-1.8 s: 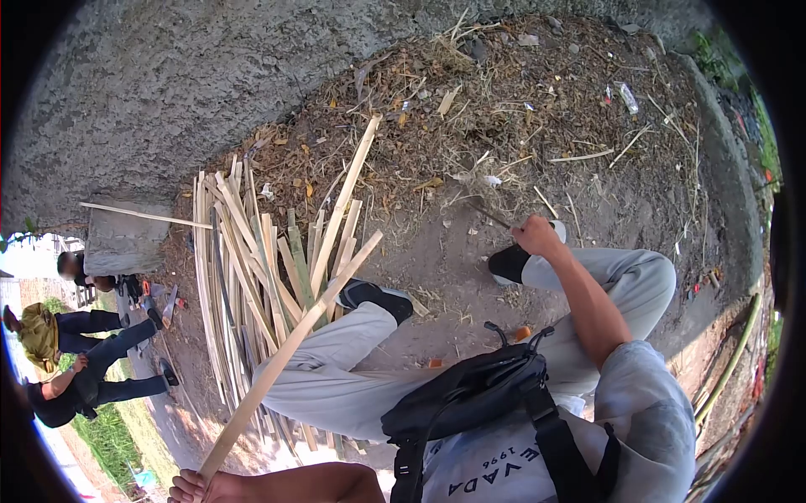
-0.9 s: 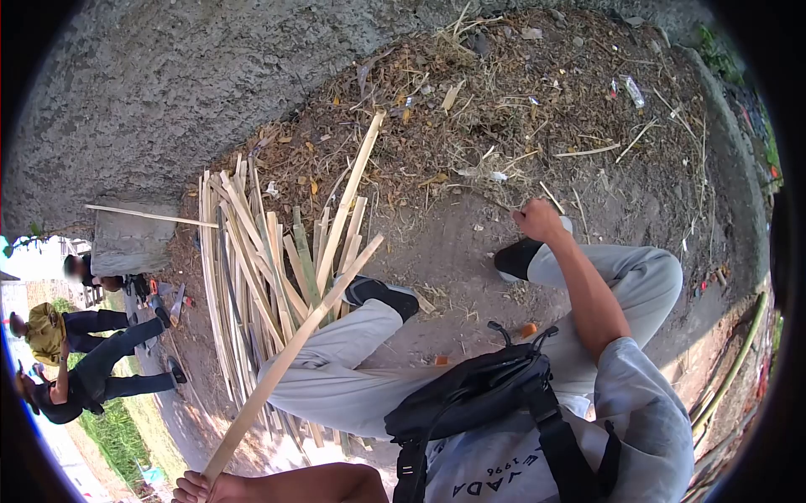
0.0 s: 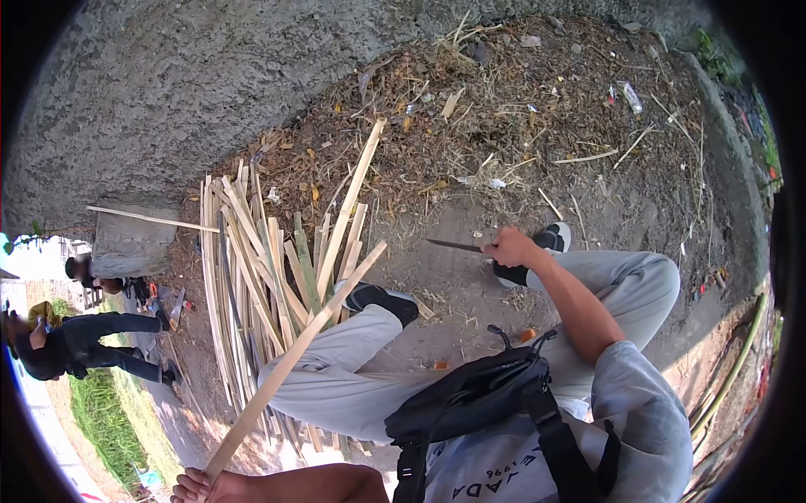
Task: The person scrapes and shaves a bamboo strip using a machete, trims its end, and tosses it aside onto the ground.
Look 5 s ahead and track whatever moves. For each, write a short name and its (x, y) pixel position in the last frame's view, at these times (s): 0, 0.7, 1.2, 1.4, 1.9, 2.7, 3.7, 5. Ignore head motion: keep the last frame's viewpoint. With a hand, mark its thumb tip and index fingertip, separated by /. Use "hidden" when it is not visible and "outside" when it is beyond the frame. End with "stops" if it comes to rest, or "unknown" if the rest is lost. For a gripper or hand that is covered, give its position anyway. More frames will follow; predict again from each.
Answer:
long bamboo strip: (291, 357) (294, 355) (290, 362) (288, 362) (293, 365) (297, 368) (290, 369) (249, 366)
machete with wooden handle: (469, 248) (461, 237) (457, 226) (462, 222) (452, 259) (454, 245) (453, 210) (421, 256)
left hand: outside outside outside outside outside outside outside (137, 399)/(153, 382)
right hand: (487, 247)/(503, 257) (477, 241)/(491, 242) (471, 231)/(484, 236) (477, 227)/(491, 232) (468, 255)/(486, 261) (469, 243)/(484, 248) (465, 215)/(477, 225) (453, 295)/(461, 287)

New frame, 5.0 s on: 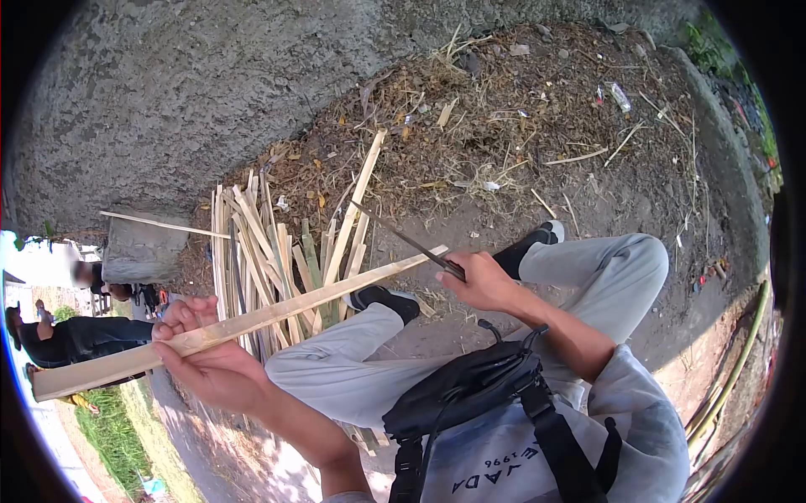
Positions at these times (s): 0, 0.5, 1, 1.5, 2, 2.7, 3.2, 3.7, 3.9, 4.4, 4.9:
long bamboo strip: (258, 321) (274, 319) (287, 320) (302, 315) (318, 314) (317, 317) (326, 319) (339, 325) (323, 322) (308, 312) (316, 328)
machete with wooden handle: (413, 244) (389, 277) (411, 271) (396, 273) (380, 267) (400, 266) (428, 248) (429, 252) (397, 262) (421, 262) (432, 253)
left hand: (153, 346)/(172, 329) (142, 342)/(190, 358) (156, 359)/(192, 375) (168, 381)/(197, 383) (183, 395)/(210, 396) (200, 414)/(215, 405) (217, 436)/(225, 412) (245, 447)/(244, 420) (219, 426)/(227, 407) (188, 390)/(209, 386) (202, 411)/(219, 401)
right hand: (443, 277)/(451, 272) (421, 300)/(427, 301) (421, 285)/(427, 292) (414, 285)/(420, 295) (415, 287)/(422, 297) (423, 280)/(430, 290) (442, 268)/(449, 283) (447, 268)/(452, 281) (428, 278)/(434, 294) (432, 273)/(440, 289) (446, 269)/(455, 284)

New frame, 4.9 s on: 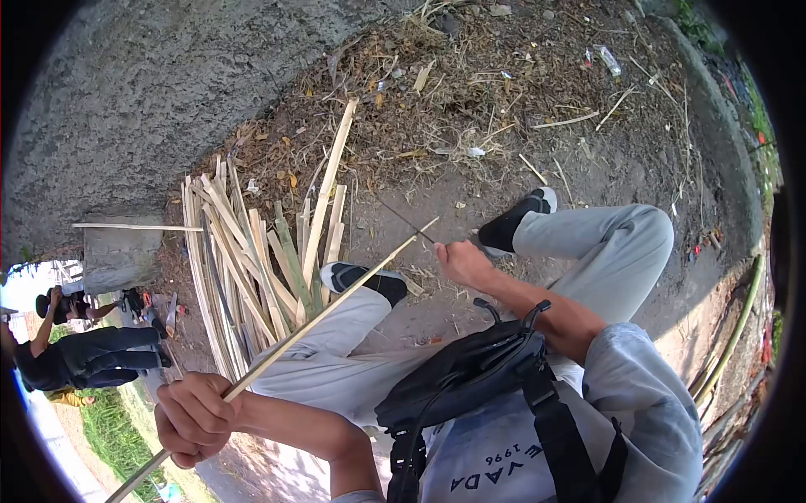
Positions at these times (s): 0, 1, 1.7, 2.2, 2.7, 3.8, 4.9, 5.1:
long bamboo strip: (290, 342) (270, 335) (283, 335) (286, 326) (288, 326) (287, 325) (291, 317) (289, 316)
machete with wooden handle: (417, 230) (402, 253) (420, 230) (411, 240) (382, 239) (405, 245) (433, 226) (410, 240)
left hand: (180, 459)/(197, 439) (155, 429)/(182, 425) (168, 449)/(191, 434) (162, 444)/(189, 434) (159, 446)/(189, 435) (156, 441)/(187, 435) (144, 428)/(178, 427) (143, 426)/(177, 425)
right hand: (433, 247)/(445, 263) (419, 264)/(433, 274) (434, 247)/(445, 262) (429, 250)/(439, 262) (418, 258)/(429, 271) (424, 255)/(434, 264) (444, 243)/(452, 257) (431, 249)/(441, 261)

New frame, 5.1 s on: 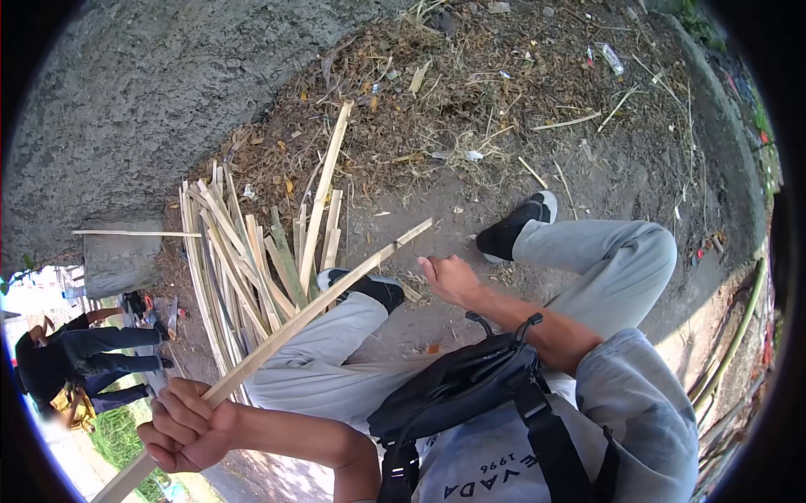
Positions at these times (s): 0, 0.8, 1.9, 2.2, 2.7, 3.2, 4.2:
long bamboo strip: (277, 341) (283, 354) (277, 356) (262, 349) (233, 342) (239, 342) (246, 334)
machete with wooden handle: (404, 250) (408, 249) (446, 235) (432, 233) (388, 245) (388, 243) (360, 253)
left hand: (144, 448)/(175, 445) (182, 476)/(195, 457) (177, 469)/(192, 453) (148, 430)/(174, 430) (126, 414)/(147, 385) (130, 427)/(144, 386) (128, 407)/(143, 380)
right hand: (425, 260)/(436, 271) (427, 259)/(436, 272) (457, 252)/(466, 265) (449, 251)/(462, 265) (410, 260)/(421, 273) (404, 259)/(414, 269) (389, 273)/(397, 279)

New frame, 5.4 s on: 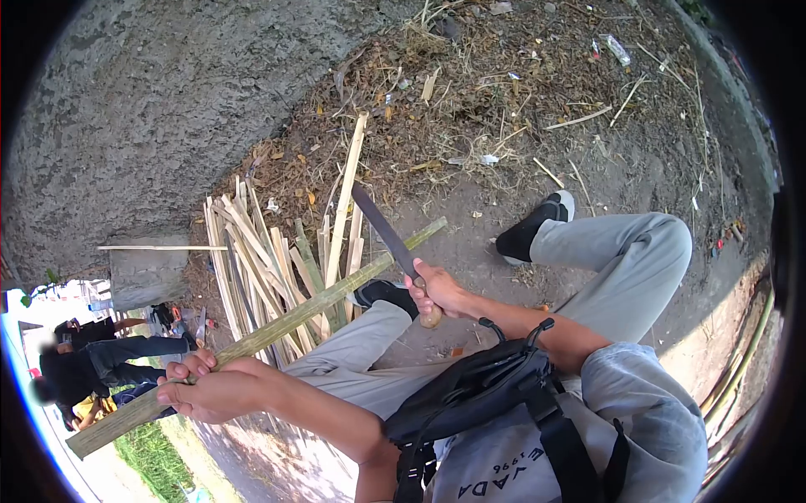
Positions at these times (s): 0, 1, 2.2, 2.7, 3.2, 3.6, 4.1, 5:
long bamboo strip: (277, 328) (267, 335) (259, 326) (257, 326) (257, 332) (256, 333) (258, 324) (249, 337)
machete with wooden handle: (394, 244) (389, 248) (370, 254) (395, 249) (404, 249) (379, 255) (399, 237) (373, 254)
left hand: (156, 395)/(166, 372) (153, 402)/(164, 375) (147, 389)/(159, 368) (148, 389)/(156, 369) (150, 392)/(160, 375) (150, 393)/(159, 374) (141, 385)/(137, 355) (144, 391)/(143, 364)
right hand: (418, 260)/(411, 284) (415, 261)/(408, 282) (404, 264)/(401, 291) (413, 263)/(406, 287) (412, 262)/(407, 284) (404, 267)/(403, 294) (411, 255)/(405, 278) (398, 267)/(396, 291)

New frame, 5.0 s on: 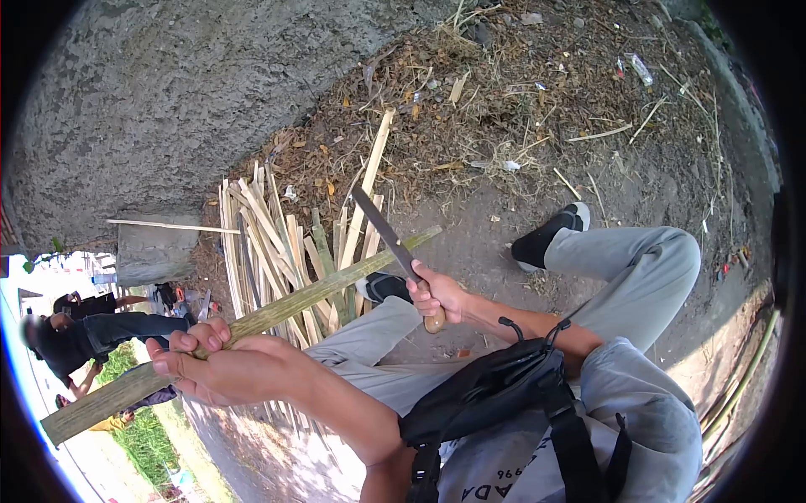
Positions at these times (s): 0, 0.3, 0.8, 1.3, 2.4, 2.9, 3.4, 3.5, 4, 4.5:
long bamboo strip: (273, 314) (277, 322) (284, 309) hidden (277, 330) stops
machete with wooden handle: (395, 246) (421, 247) (407, 242) (399, 246) (405, 282) (396, 268) (394, 276) (395, 270) (421, 259) (419, 274)
right hand: (418, 261)/(416, 285) (423, 259)/(417, 282) (424, 262)/(418, 286) (418, 263)/(412, 288) (433, 289)/(442, 295) (421, 283)/(433, 288) (421, 289)/(436, 294) (425, 286)/(440, 292) (439, 274)/(451, 280) (443, 280)/(455, 289)

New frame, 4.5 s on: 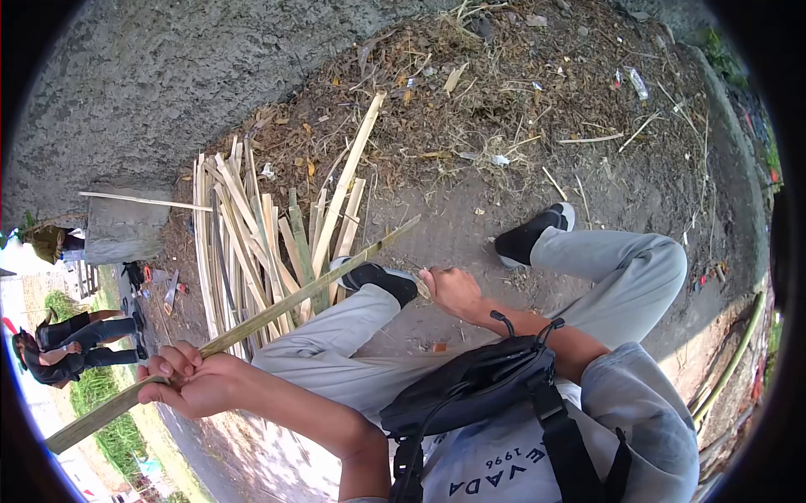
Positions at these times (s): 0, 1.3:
machete with wooden handle: (403, 262) (429, 235)
right hand: (428, 270)/(440, 279) (449, 256)/(462, 265)

